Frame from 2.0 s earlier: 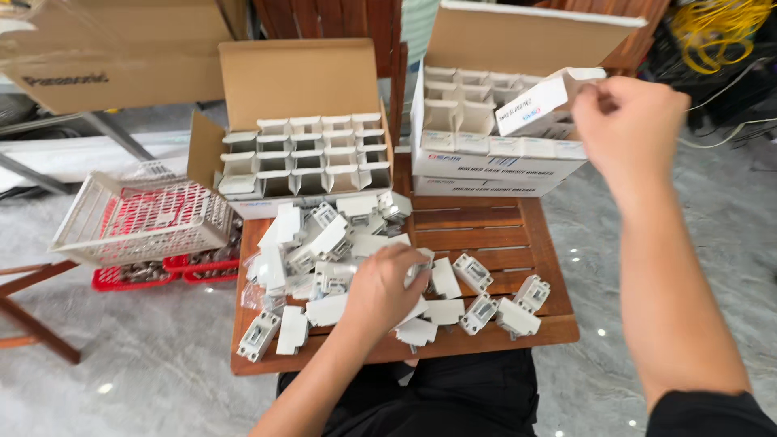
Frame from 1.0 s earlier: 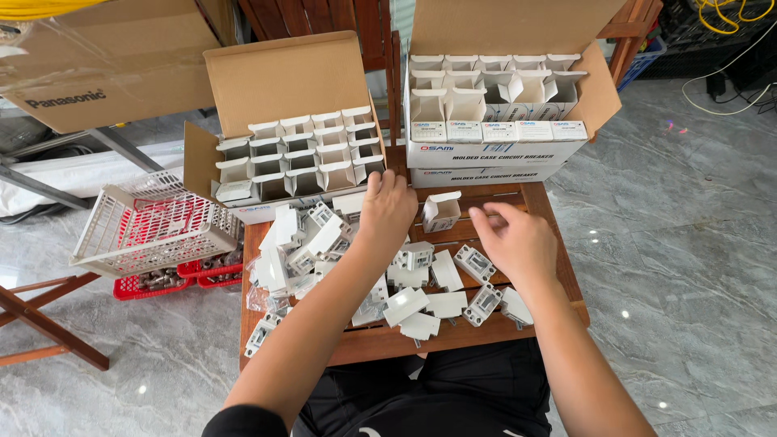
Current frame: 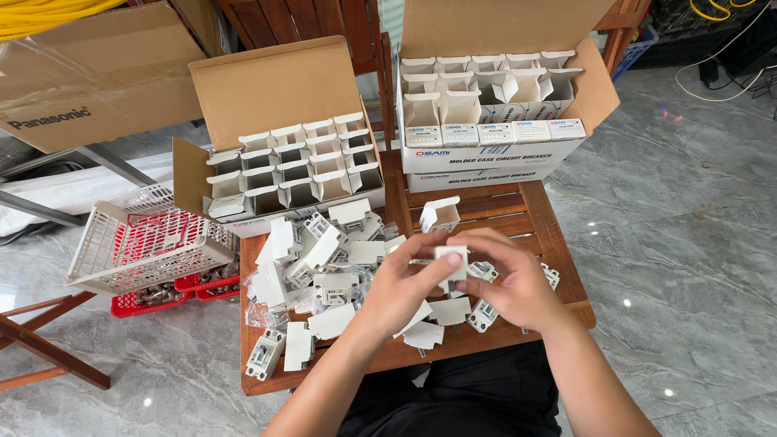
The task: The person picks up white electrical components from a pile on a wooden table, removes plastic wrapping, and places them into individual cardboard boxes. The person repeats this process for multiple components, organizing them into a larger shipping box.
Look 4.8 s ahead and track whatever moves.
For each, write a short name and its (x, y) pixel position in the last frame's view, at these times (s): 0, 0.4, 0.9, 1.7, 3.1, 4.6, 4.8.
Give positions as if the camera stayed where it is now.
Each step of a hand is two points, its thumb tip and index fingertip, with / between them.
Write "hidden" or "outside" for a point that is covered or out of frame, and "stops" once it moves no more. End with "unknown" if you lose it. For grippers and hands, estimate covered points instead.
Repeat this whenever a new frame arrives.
left hand: (457, 253)/(446, 236) (482, 296)/(447, 215) (466, 285)/(459, 239) (464, 280)/(445, 214) (467, 313)/(448, 218) (459, 283)/(448, 240) (467, 300)/(436, 226)
right hand: (454, 280)/(450, 236) (483, 277)/(453, 239) (470, 288)/(461, 229) (462, 294)/(460, 219) (468, 291)/(462, 253) (460, 291)/(466, 249) (487, 270)/(473, 229)

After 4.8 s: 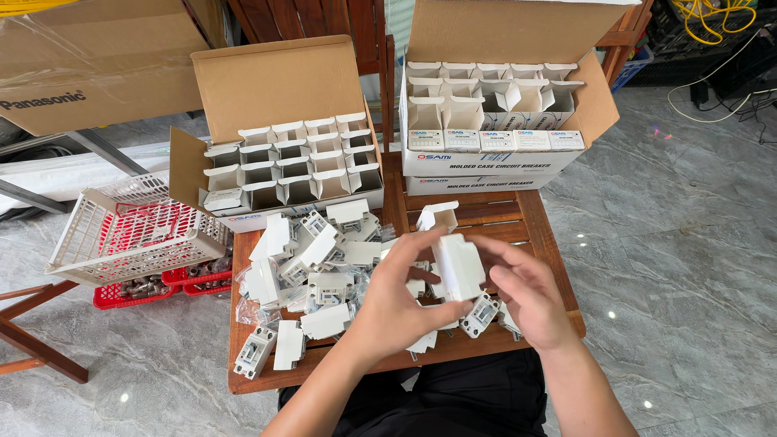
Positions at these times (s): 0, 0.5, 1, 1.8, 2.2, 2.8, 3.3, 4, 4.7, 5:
white circuit breaker: (459, 267) (447, 260) (448, 283) (450, 277) (452, 275) (453, 258) (450, 269) (462, 212) (447, 214) (440, 218)
left hand: (469, 306)/(440, 230) (434, 251)/(452, 246) (432, 259)/(462, 283) (431, 251)/(460, 279) (435, 248)/(458, 277) (435, 246)/(449, 243) (435, 226)/(441, 219) (422, 229)/(439, 202) stops
right hand: (488, 277)/(475, 235) (452, 297)/(469, 246) (439, 308)/(452, 264) (446, 284)/(452, 265) (440, 302)/(451, 269) (445, 286)/(465, 254) (450, 289)/(451, 260) (464, 230)/(469, 204) (456, 232)/(451, 206) (450, 234)/(457, 224)

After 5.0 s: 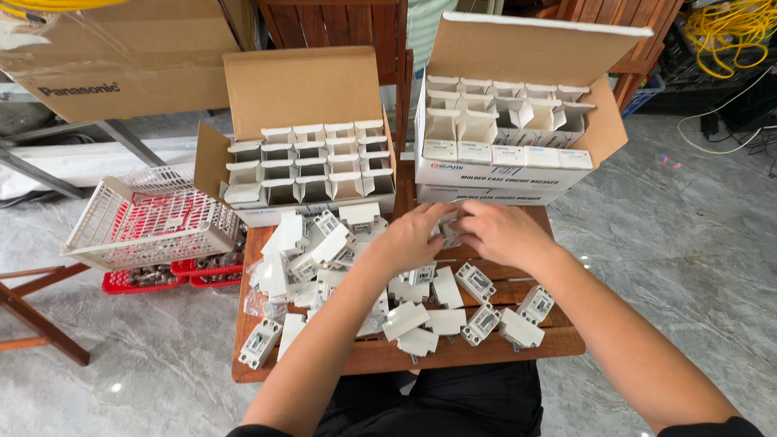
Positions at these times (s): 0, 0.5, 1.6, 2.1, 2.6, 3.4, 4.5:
small clear plastic bag of screws: hidden hidden (459, 272) (468, 267) (466, 226) hidden hidden
left hand: (435, 237)/(449, 207) (390, 288)/(389, 276) (458, 284)/(464, 262) (469, 274)/(470, 265) (456, 227)/(443, 215) (434, 230)/(438, 218) (442, 236)/(441, 220)
right hand: (458, 243)/(466, 235) (445, 248)/(443, 246) (462, 281)/(462, 267) (478, 273)/(476, 262) (474, 234)/(470, 225) (456, 232)/(451, 233) (467, 232)/(465, 219)

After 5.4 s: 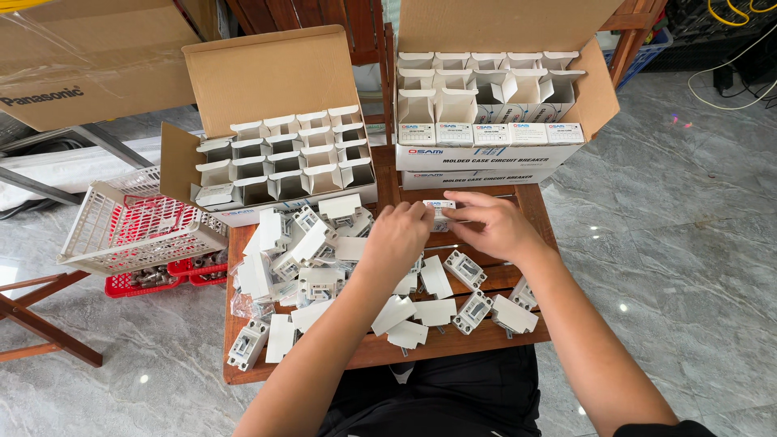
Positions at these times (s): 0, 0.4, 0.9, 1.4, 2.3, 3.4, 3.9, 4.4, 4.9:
small white cardboard box: (438, 215) (441, 212) (573, 102) (581, 92) (578, 98) (562, 116) (558, 122) stops
white circuit breaker: (465, 269) (465, 269) (465, 269) (465, 269) (465, 269) (465, 269) (468, 270) (436, 272) (427, 270)
left hand: (416, 224)/(427, 218) (427, 225)/(432, 210) (546, 129)/(561, 89) (568, 110)/(580, 70) (526, 122)/(537, 97) (541, 133)/(538, 134) (436, 286)/(444, 280) (421, 299)/(408, 270) (404, 288)/(407, 250)
right hand: (451, 223)/(444, 212) (448, 227)/(443, 203) (562, 126)/(572, 79) (583, 112)/(582, 74) (602, 117)/(591, 84) (582, 138)/(577, 136) (473, 286)/(468, 258) (422, 295)/(442, 271) (423, 293)/(420, 260)

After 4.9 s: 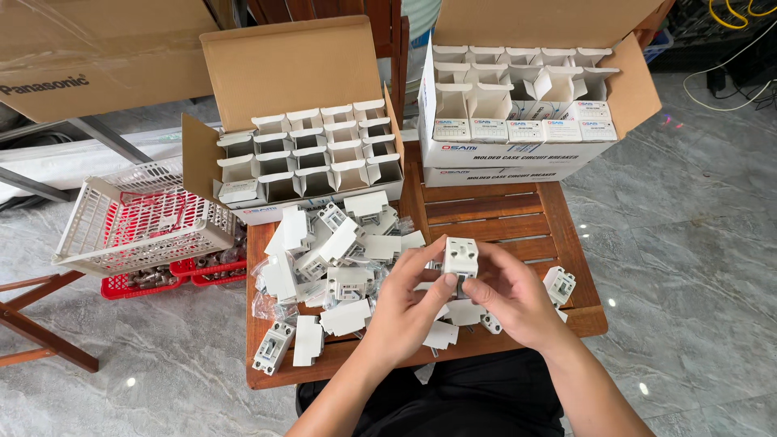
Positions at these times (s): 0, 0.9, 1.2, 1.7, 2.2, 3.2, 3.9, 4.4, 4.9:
white circuit breaker: (460, 261) (473, 262) (474, 261) (478, 271) (488, 269) (486, 274) (477, 267) stops
left hand: (450, 277)/(447, 240) (466, 284)/(457, 233) (474, 283)/(461, 233) (473, 287)/(461, 236) (488, 292)/(481, 242) (477, 290)/(489, 260) (478, 277)/(464, 237) (469, 275)/(458, 239) (452, 268)/(468, 240)
right hand: (465, 283)/(458, 250) (473, 297)/(476, 231) (507, 281)/(482, 229) (473, 319)/(478, 234) (505, 285)/(474, 255) (511, 287)/(489, 227) (477, 309)/(485, 239) (493, 290)/(494, 250) (481, 300)/(491, 253)

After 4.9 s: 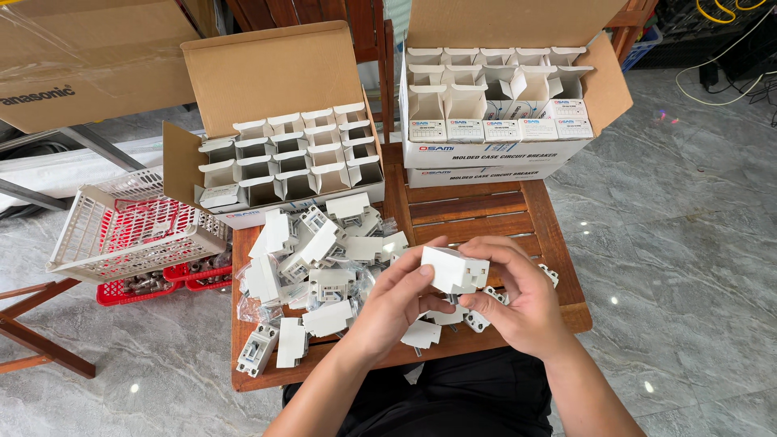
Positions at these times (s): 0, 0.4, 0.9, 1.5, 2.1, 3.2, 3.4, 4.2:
left hand: (426, 267)/(445, 240) (436, 273)/(444, 244) (427, 261)/(447, 248) (442, 276)/(452, 251) (438, 256)/(462, 279) (423, 265)/(452, 261) (428, 268)/(457, 275) (421, 268)/(453, 268)
right hand: (456, 298)/(466, 252) (448, 301)/(459, 244) (451, 301)/(464, 255) (443, 301)/(453, 250) (443, 303)/(448, 242) (437, 305)/(449, 248) (442, 307)/(451, 270) (437, 307)/(447, 296)

